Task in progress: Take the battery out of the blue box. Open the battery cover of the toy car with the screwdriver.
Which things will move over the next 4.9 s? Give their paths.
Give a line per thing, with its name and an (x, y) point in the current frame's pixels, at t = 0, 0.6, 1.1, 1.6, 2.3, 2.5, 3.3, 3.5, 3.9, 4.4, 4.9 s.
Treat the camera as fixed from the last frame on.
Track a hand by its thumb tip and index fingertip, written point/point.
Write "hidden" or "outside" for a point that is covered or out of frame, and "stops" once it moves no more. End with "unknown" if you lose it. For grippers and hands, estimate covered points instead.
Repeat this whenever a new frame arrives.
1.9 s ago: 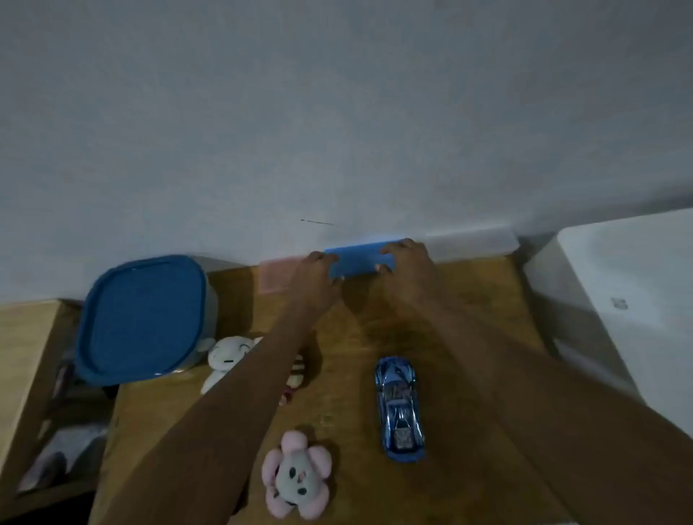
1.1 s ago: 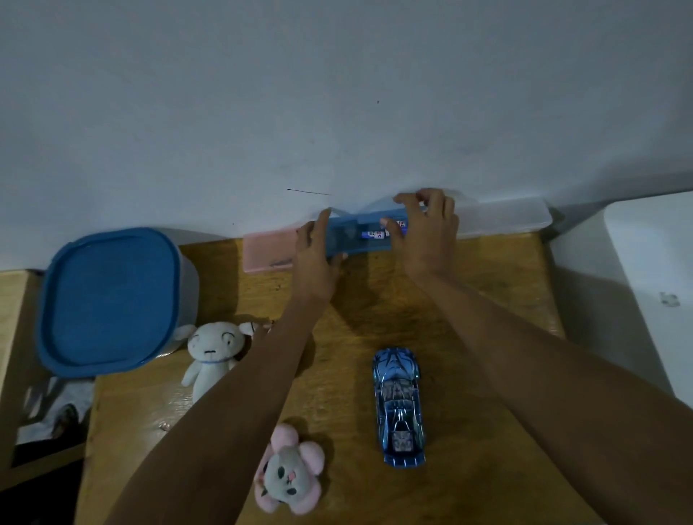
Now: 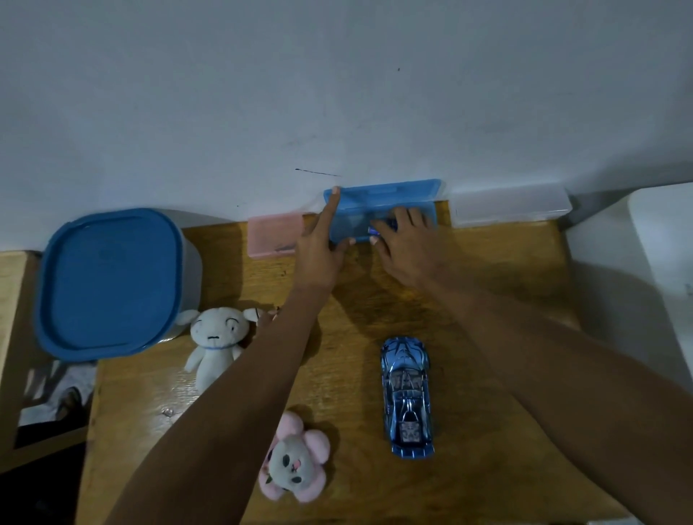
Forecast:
pink plastic box: (274, 235) (274, 235) (274, 235) (274, 235) (274, 235) (274, 235) (274, 235) (274, 235) (264, 238) (262, 234) (257, 230)
bunch of blue-white batteries: (375, 229) (379, 226) (393, 254) (396, 250) (407, 256) stops
left hand: (348, 241)/(330, 189) (346, 242)/(330, 189) (347, 241)/(332, 187) (347, 241)/(331, 189) (344, 241)/(333, 192) (344, 241)/(341, 206) (348, 238)/(340, 217) (292, 231)/(292, 219) (266, 264)/(253, 233) (253, 253)/(249, 221) (245, 254)/(223, 203)
right hand: (376, 238)/(382, 224) (372, 229)/(381, 222) (387, 266)/(383, 253) (390, 266)/(383, 246) (427, 209)/(432, 195) (424, 224)/(428, 210) (403, 222)/(415, 203) (341, 218)/(343, 202) (284, 260)/(277, 230) (283, 237)/(280, 223) (286, 210)/(293, 198)

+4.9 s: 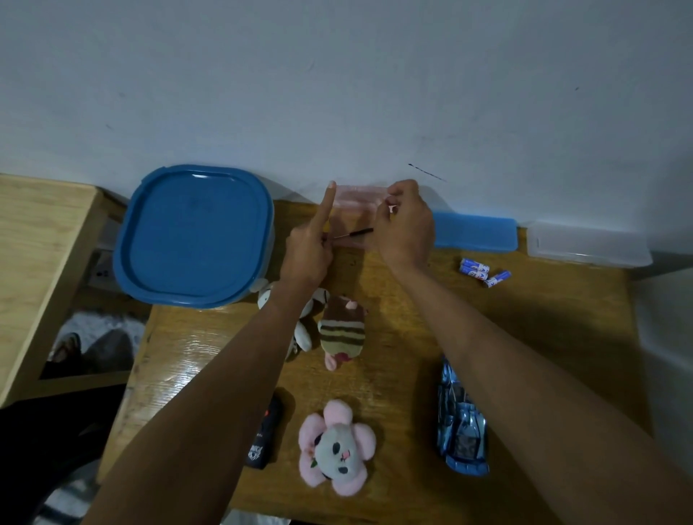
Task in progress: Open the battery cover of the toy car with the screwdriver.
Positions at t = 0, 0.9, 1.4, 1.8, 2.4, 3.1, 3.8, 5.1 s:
blue toy car: (461, 423) (461, 423) (461, 423) (461, 423) (461, 423) (471, 409) (474, 362) (494, 371)
small black screwdriver: (354, 233) (363, 225) (388, 203) (374, 239) (414, 251) (581, 385) (601, 358) (594, 350)
left hand: (324, 236)/(327, 181) (327, 238)/(328, 178) (332, 235)/(326, 184) (326, 239)/(336, 220) (369, 264)/(366, 245) (519, 455)/(485, 364) (497, 391)/(504, 328) (505, 395)/(499, 336)
right hand: (382, 202)/(392, 192) (365, 226)/(363, 215) (393, 213)/(390, 200) (378, 244)/(377, 234) (421, 253)/(418, 250) (580, 383)/(580, 377) (601, 356)/(598, 348) (590, 333)/(606, 324)

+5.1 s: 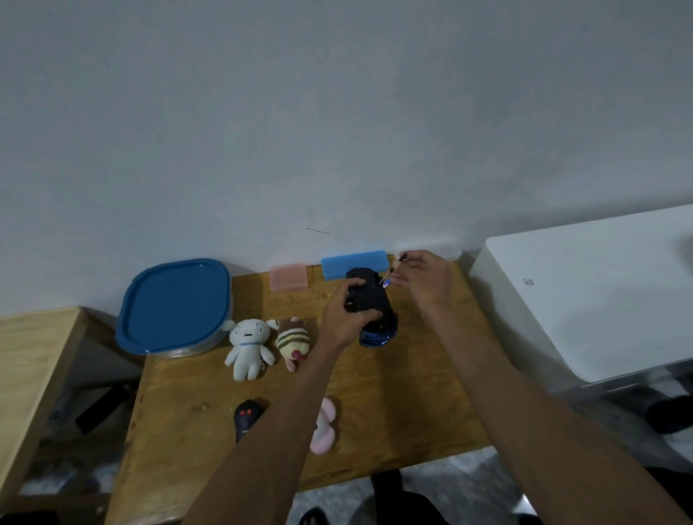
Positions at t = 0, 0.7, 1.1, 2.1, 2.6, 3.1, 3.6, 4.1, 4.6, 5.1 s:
small black screwdriver: (394, 267) (385, 272) (383, 267) (383, 263) (389, 261) (390, 259) stops
left hand: (378, 313)/(365, 284) (374, 316)/(360, 286) (382, 315)/(364, 288) (385, 313)/(365, 285) (388, 311)/(368, 282) (391, 312)/(372, 283) (394, 311)/(373, 282) (389, 307)/(370, 279) (396, 307)/(372, 279) (389, 310)/(368, 282)
right hand: (396, 265)/(400, 259) (388, 267)/(392, 263) (385, 270)/(388, 256) (382, 260)/(384, 244) (386, 256)/(389, 248) (388, 259)/(390, 248) (388, 255)/(387, 241) (391, 255)/(391, 237) (385, 254)/(386, 234) (388, 258)/(387, 244)

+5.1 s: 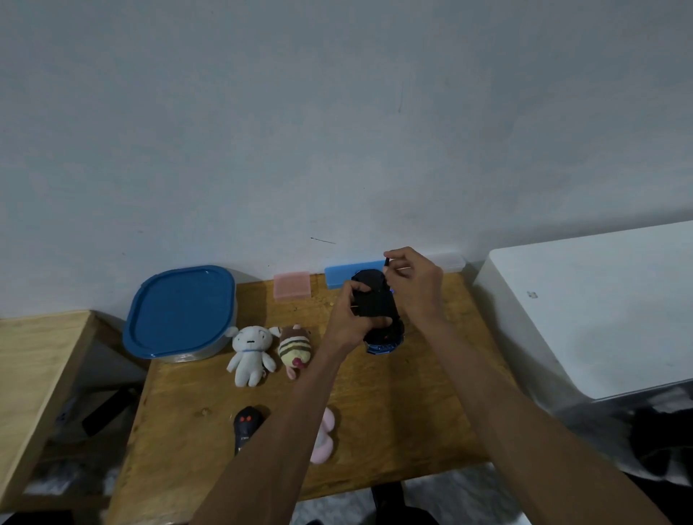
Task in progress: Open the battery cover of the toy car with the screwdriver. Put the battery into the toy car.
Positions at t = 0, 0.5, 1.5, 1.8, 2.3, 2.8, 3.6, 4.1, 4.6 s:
blue toy car: (377, 311) (376, 312) (366, 321) (367, 325) (357, 329) (356, 325) (362, 303) (363, 294) (360, 296)
small black screwdriver: (387, 265) (411, 274) (426, 378) stops
black battery cover: (375, 304) (375, 304) (375, 304) (367, 315) (369, 302) (399, 372) (397, 380) stops
left hand: (389, 320)/(369, 292) (389, 325)/(368, 296) (378, 332)/(359, 306) (376, 337)/(360, 310) (371, 348)/(351, 305) (366, 346)/(353, 307) (373, 324)/(357, 284) (381, 326)/(360, 276) (378, 328)/(357, 277)
right hand: (389, 268)/(388, 255) (415, 279)/(412, 264) (390, 304)/(388, 297) (372, 313)/(369, 301) (380, 294)/(381, 291) (410, 365)/(401, 366) (370, 295)/(373, 292) (374, 280)/(373, 281) (377, 277)/(381, 271)

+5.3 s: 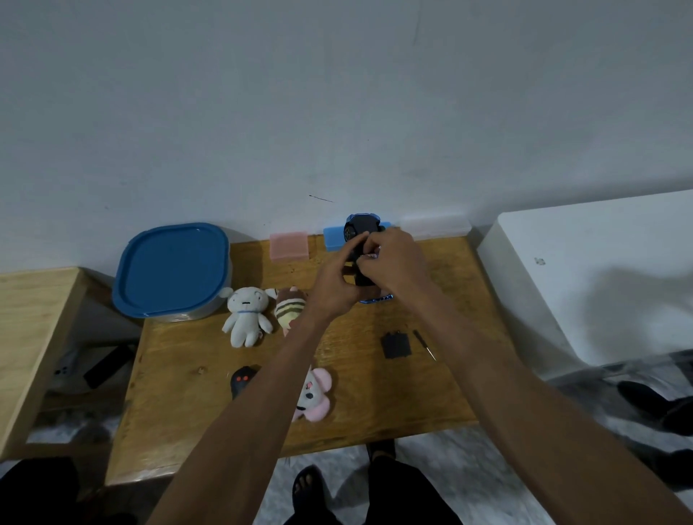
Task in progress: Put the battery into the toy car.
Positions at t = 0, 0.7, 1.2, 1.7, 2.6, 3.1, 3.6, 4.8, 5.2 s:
blue toy car: (363, 257) (367, 255) (370, 254) (367, 250) (366, 249) (373, 256) (371, 291) stops
bunch of blue-white batteries: (371, 255) (375, 255) (380, 259) (385, 256) (385, 250) (403, 234) (442, 239) (469, 224) (470, 217)
left hand: (381, 292)/(367, 236) (381, 288)/(363, 231) (379, 287)/(359, 230) (382, 283)/(361, 226) (384, 279)/(359, 226) (389, 281)/(366, 229) (377, 319)/(364, 269) (419, 240)/(415, 218) (417, 236)/(412, 212)
right hand: (364, 258)/(365, 256) (366, 258)/(363, 248) (402, 218)/(398, 248) (383, 248)/(385, 251) (379, 245)/(387, 250) (402, 230)/(392, 229) (431, 246)/(421, 248) (446, 233)/(450, 219) (449, 222)/(452, 213)

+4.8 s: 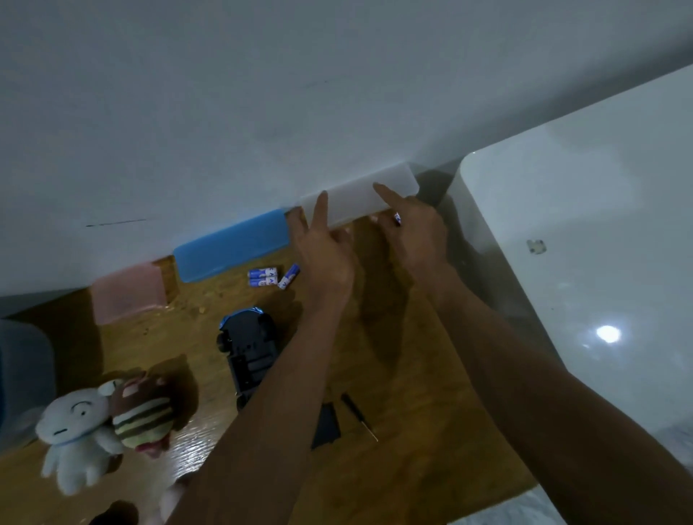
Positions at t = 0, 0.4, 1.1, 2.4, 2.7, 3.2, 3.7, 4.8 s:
clear plastic box: (357, 196) (356, 195) (344, 191) (344, 206) (356, 204) (355, 202) (362, 203) (362, 203)
blue toy car: (251, 355) (251, 355) (251, 355) (251, 355) (251, 355) (251, 355) (251, 355) (236, 363)
bunch of blue-white batteries: (271, 277) (271, 277) (271, 277) (271, 277) (271, 277) (271, 277) (271, 277) (270, 298)
bunch of blue-white batteries: (397, 219) (396, 210) hidden (365, 204) stops
left hand: (335, 232)/(320, 195) (330, 227)/(310, 188) (339, 222)/(294, 183) (334, 224)/(306, 187) (342, 226)/(326, 202) (335, 230)/(327, 205) (238, 301)/(234, 287) (270, 395)/(209, 325)
right hand: (376, 211)/(380, 181) (374, 197)/(379, 175) (342, 190)/(364, 193) (363, 198)/(364, 187) (366, 213)/(370, 197) (367, 206)/(377, 190) (284, 267)/(276, 257) (276, 304)/(278, 295)

